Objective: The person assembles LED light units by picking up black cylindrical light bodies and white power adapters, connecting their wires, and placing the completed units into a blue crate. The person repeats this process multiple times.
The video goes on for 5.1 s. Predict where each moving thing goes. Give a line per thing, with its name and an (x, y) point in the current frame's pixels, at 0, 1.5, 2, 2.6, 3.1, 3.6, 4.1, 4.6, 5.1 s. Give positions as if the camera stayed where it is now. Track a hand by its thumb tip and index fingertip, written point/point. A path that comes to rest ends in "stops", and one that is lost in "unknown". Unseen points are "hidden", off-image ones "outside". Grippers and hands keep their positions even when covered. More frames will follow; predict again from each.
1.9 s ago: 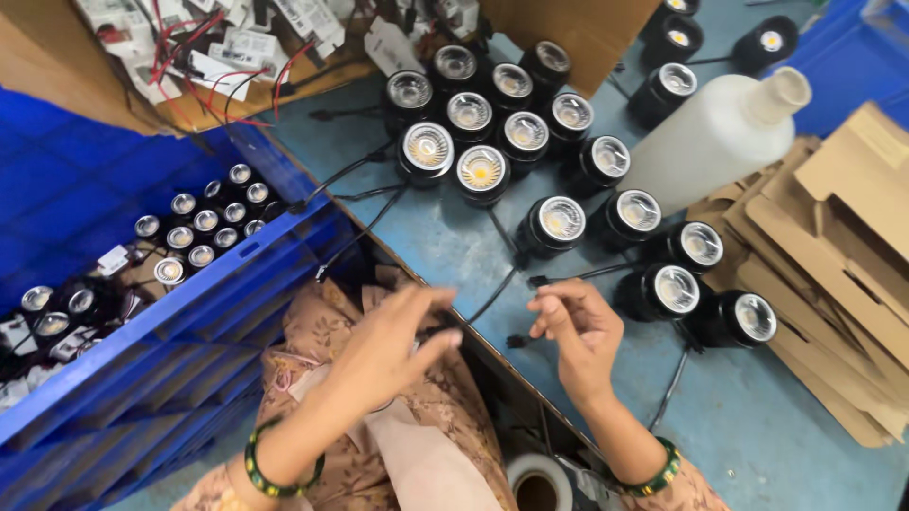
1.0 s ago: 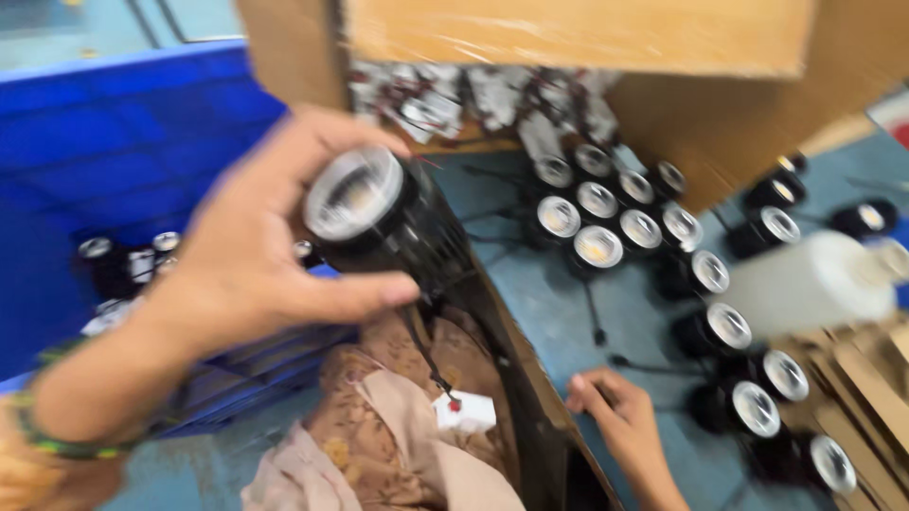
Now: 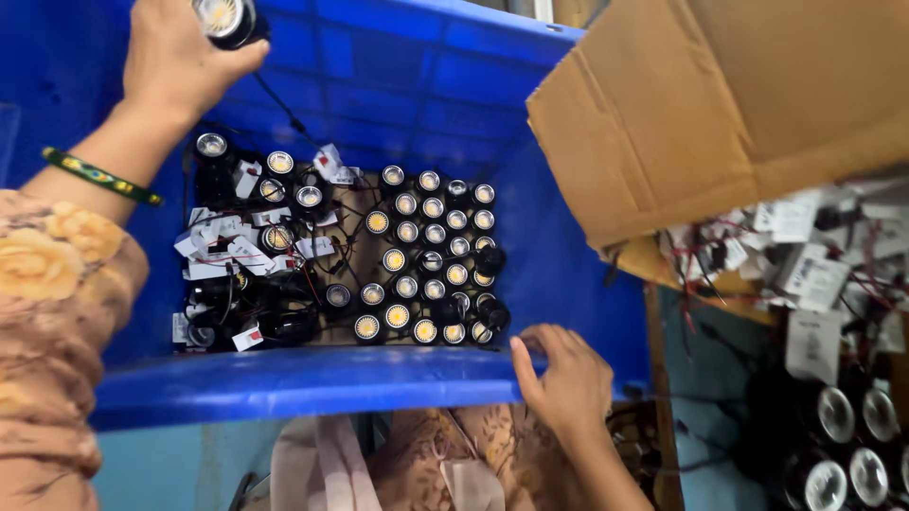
left hand: (267, 51)/outside (292, 164)/(296, 146) (379, 252)/(394, 230) (466, 401)/(500, 358) (818, 108)/(811, 83) (718, 193)/(731, 171) (736, 189)/(780, 184) (691, 214)/(706, 205) (711, 454)/(676, 443)
right hand: (518, 341)/(527, 341) (529, 369)/(533, 363) (510, 337)/(523, 341) (443, 453)/(479, 404) (543, 480)/(525, 453) (541, 486)/(525, 460) (531, 485)/(521, 462) (514, 473)/(506, 456) (504, 474)/(498, 457)

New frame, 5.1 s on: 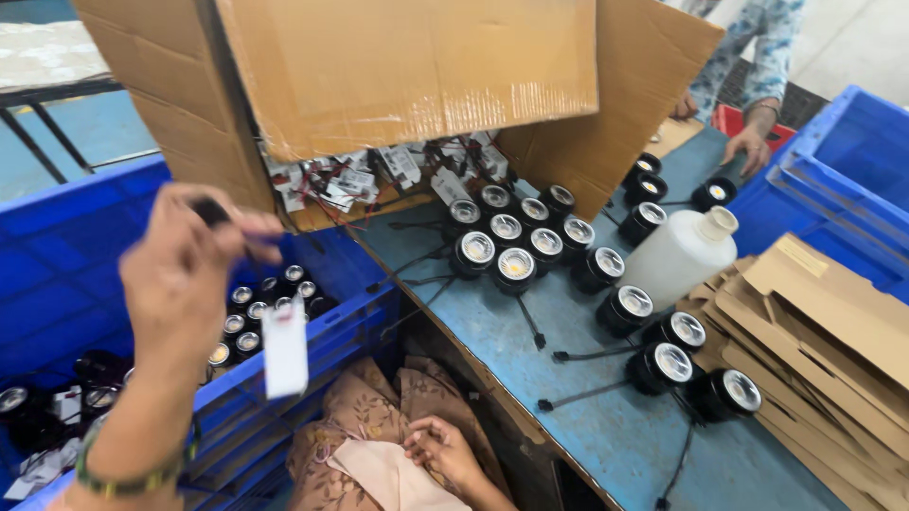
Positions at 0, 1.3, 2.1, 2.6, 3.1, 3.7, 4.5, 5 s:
white power adapter: (286, 351) hidden (441, 439) (441, 441) (439, 443) (437, 444) (443, 441) (447, 442)
left hand: (237, 231)/(246, 245) (424, 504)/(437, 485) (515, 465)/(520, 439) (521, 467)/(527, 441) (516, 472)/(523, 446) stops
right hand: (409, 426)/(402, 422) (666, 509)/(655, 491) (561, 460)/(553, 448) (560, 471)/(553, 454) (556, 473)/(552, 455) (552, 475)/(546, 452) (550, 468)/(546, 447) (557, 471)/(551, 452)

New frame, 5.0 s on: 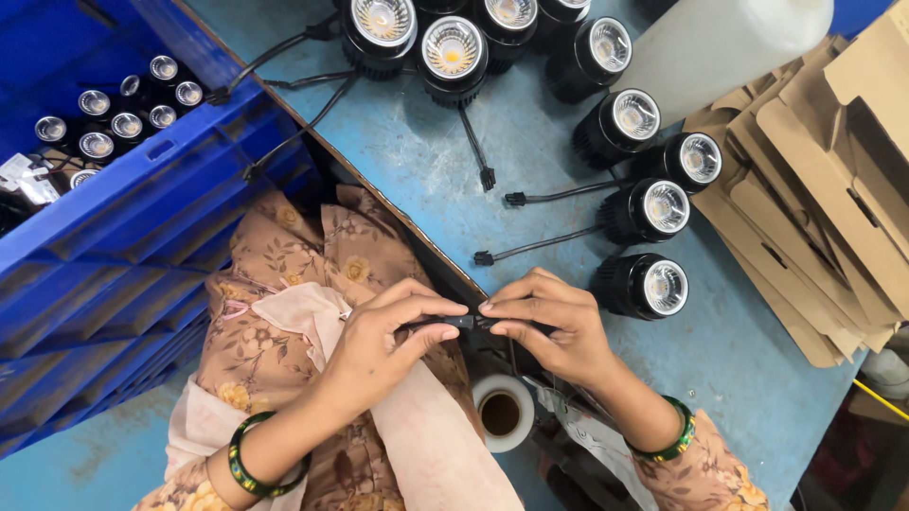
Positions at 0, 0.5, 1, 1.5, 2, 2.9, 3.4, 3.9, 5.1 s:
white power adapter: (357, 309) (363, 310) (369, 311) (376, 307) (351, 306) (299, 303) outside outside hidden
black cylindrical LED light: (643, 285) (643, 285) (643, 285) (643, 285) (643, 285) (410, 231) hidden outside outside
left hand: (449, 334)/(459, 309) (450, 335)/(458, 309) (465, 332)/(467, 305) (473, 327)/(477, 298) (433, 330)/(440, 305) (277, 429)/(222, 233) unknown
right hand: (495, 329)/(490, 310) (487, 330)/(483, 313) (494, 323)/(508, 302) (496, 318)/(511, 285) (471, 395)/(474, 377) (392, 280)/(419, 154) unknown

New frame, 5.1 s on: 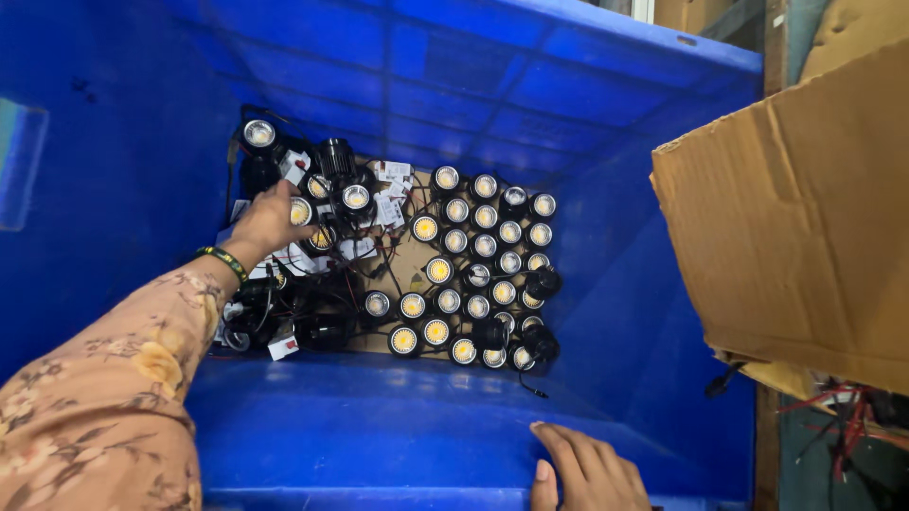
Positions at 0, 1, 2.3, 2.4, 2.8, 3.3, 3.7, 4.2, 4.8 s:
black cylindrical LED light: (295, 213) (293, 233) stops
black cylindrical LED light: (412, 305) (412, 305) (414, 310) (414, 310) (431, 291) outside outside outside outside
left hand: (322, 231)/(299, 186) (393, 310)/(405, 293) (436, 317)/(445, 300) (426, 328)/(442, 294) (444, 282)/(457, 292) outside outside outside outside
right hand: (547, 465)/(541, 418) (547, 480)/(544, 438) (546, 490)/(546, 444) (547, 495)/(547, 451) (541, 503)/(547, 480) outside outside outside outside

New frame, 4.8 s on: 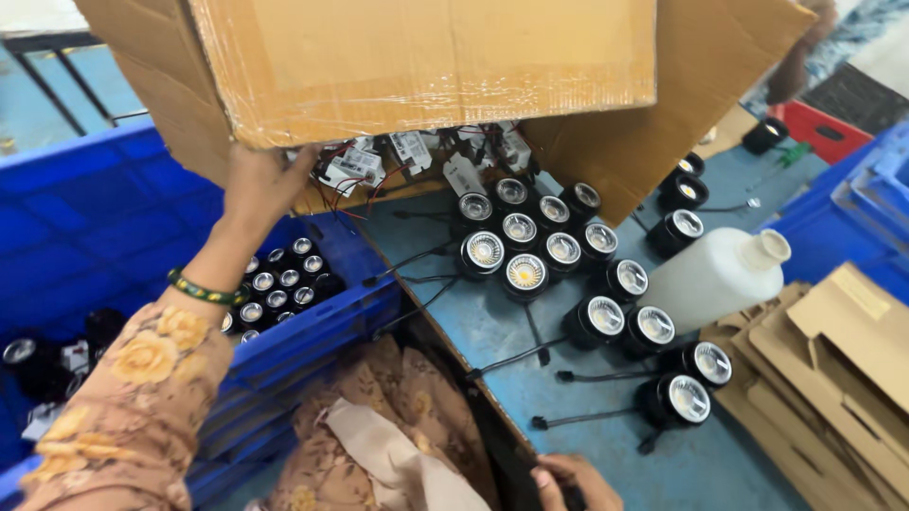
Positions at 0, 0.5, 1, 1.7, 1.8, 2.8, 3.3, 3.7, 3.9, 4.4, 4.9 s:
black cylindrical LED light: (232, 319) (232, 319) (232, 319) hidden hidden (245, 373) (266, 353) (213, 376) (225, 400) (225, 403) (201, 393)
left hand: (313, 147)/(310, 135) (323, 166)/(327, 143) (186, 346)/(185, 322) (224, 301)/(227, 296) (231, 300)/(228, 284) (240, 331)/(248, 332) (248, 321)/(266, 321) (210, 338)/(221, 339) (227, 364)/(228, 358) (249, 364)/(237, 365) (191, 380)/(178, 382)
right hand: (542, 469)/(547, 459) (563, 476)/(563, 463) (450, 408)/(453, 403) (363, 317)/(361, 304) (394, 329)/(393, 319) (429, 352)/(428, 338) (433, 354)/(435, 341) (353, 315)/(349, 303) (343, 312)/(340, 300) (347, 314)/(343, 303) (335, 309)/(332, 299)

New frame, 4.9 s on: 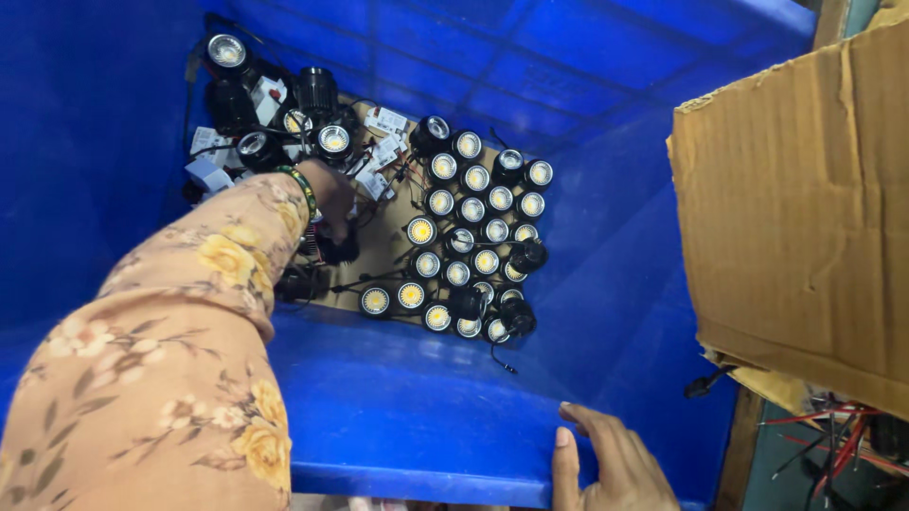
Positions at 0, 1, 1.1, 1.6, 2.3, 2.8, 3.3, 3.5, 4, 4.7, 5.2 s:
black cylindrical LED light: (338, 246) (411, 273) (430, 317) outside outside outside stops
left hand: (343, 246)/(329, 228) (456, 274)/(459, 276) (486, 301)/(490, 307) outside outside outside (251, 473)/(277, 445) (318, 485)/(340, 460) outside outside outside
right hand: (567, 430)/(571, 408) (559, 409)/(569, 399) (556, 398)/(569, 387) outside outside outside outside outside outside outside outside

